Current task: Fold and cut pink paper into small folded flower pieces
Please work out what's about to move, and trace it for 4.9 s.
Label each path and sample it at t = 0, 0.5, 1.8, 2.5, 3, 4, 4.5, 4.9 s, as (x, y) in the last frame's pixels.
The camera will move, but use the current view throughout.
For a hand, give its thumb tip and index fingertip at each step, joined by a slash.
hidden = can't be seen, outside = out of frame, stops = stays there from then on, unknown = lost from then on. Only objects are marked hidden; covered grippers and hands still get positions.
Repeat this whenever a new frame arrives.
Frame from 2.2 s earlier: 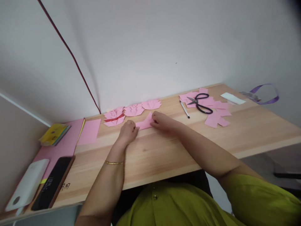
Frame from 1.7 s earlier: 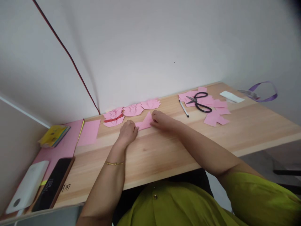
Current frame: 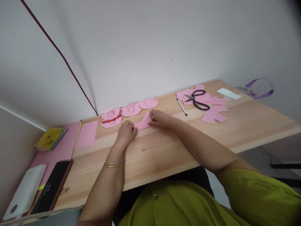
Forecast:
left hand: (136, 128)/(134, 132) (136, 128)/(134, 131) (135, 128)/(141, 119) (138, 132)/(145, 129) (136, 131)/(142, 130) (133, 132)/(139, 133) (140, 130)/(144, 126) (143, 133)/(147, 128)
right hand: (149, 124)/(155, 124) (149, 124)/(155, 124) (149, 124)/(154, 124) (149, 124)/(154, 123) (148, 123)/(149, 120) (156, 120)/(150, 118) (153, 116)/(149, 116) (147, 122)/(145, 120)

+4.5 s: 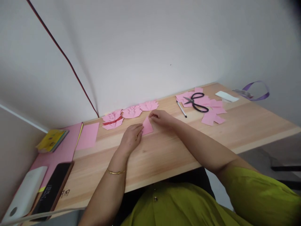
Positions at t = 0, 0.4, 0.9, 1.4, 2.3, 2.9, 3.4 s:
folded pink paper: (147, 126) (148, 128) (146, 128) (145, 127) (144, 127) (143, 130) (142, 130)
left hand: (141, 132)/(145, 128) (144, 134)/(148, 129) (142, 133)/(146, 130) (140, 133)/(145, 128) (142, 137)/(146, 139) (136, 140)/(140, 143) (136, 140)/(141, 143)
right hand: (153, 118)/(150, 118) (148, 124)/(146, 122) (146, 129)/(144, 125) (148, 131)/(146, 126) (148, 131)/(146, 126) (150, 130)/(147, 126) (145, 136)/(144, 126)

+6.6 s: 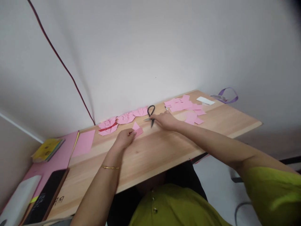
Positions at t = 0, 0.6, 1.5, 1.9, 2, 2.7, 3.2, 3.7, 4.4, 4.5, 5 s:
folded pink paper: (137, 130) (138, 132) (138, 133) (137, 134) (137, 135) (134, 135) (135, 136) (133, 139) stops
black-handled scissors: (151, 117) (145, 125) (144, 130) (143, 131) (141, 131) (142, 132) (141, 133) (138, 134) (137, 136) stops
left hand: (135, 133)/(132, 138) (135, 130)/(140, 127) (136, 134)/(139, 132) (136, 134)/(139, 132) (136, 134)/(138, 132) (133, 136)/(135, 134) stops
right hand: (155, 120)/(152, 117) (150, 130)/(146, 129) (149, 135)/(145, 134) (148, 137)/(146, 135) (147, 137)/(146, 136) (147, 138)/(146, 137) (146, 138)/(145, 137) (143, 140)/(143, 138) (142, 141)/(141, 140) stops

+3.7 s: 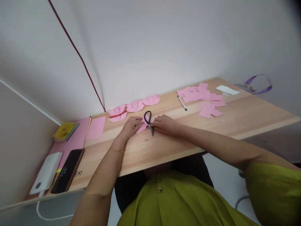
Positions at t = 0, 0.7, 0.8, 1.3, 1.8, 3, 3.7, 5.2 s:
folded pink paper: (142, 127) (142, 127) (142, 127) (142, 127) (142, 127) (142, 129) (144, 123) (147, 122)
black-handled scissors: (149, 122) (147, 124) (148, 124) (147, 125) (147, 124) (145, 126) (167, 115) (198, 104)
left hand: (142, 125)/(144, 124) (142, 125)/(144, 125) (142, 125)/(144, 124) (142, 125)/(142, 123) (140, 127)/(141, 126) (140, 127)/(140, 126) (140, 127)/(140, 125) (142, 118)/(144, 117)
right hand: (154, 128)/(152, 127) (152, 130)/(151, 129) (153, 130)/(151, 129) (152, 131)/(150, 129) (152, 131)/(150, 129) (150, 132)/(149, 131) (171, 120)/(169, 118) (162, 102)/(165, 104)

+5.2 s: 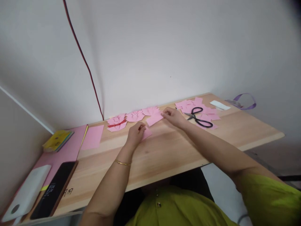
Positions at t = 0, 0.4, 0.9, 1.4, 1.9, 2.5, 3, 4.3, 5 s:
folded pink paper: (147, 132) (143, 133) (140, 135) (146, 183) (140, 129) (140, 129) (141, 127) (141, 127) (144, 132)
pink paper offcut strip: (155, 117) (168, 112) (187, 105) stops
left hand: (143, 128)/(144, 128) (136, 128)/(138, 128) (134, 127)/(136, 127) (135, 126)/(136, 126) (136, 123)/(136, 127) (133, 122)/(131, 124) (134, 121)/(132, 124) (138, 124)/(139, 122) (141, 127)/(140, 126)

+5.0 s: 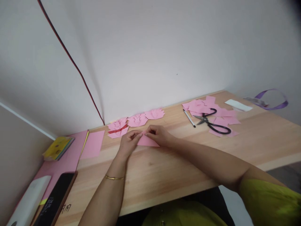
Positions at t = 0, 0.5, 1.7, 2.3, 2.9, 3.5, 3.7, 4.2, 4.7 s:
left hand: (143, 135)/(143, 133) (143, 135)/(142, 134) (144, 136)/(143, 136) (144, 136)/(144, 136) (144, 135)/(143, 135) (143, 135)/(144, 135) (144, 135)/(145, 136) (143, 135)/(143, 140) (146, 136)/(144, 140)

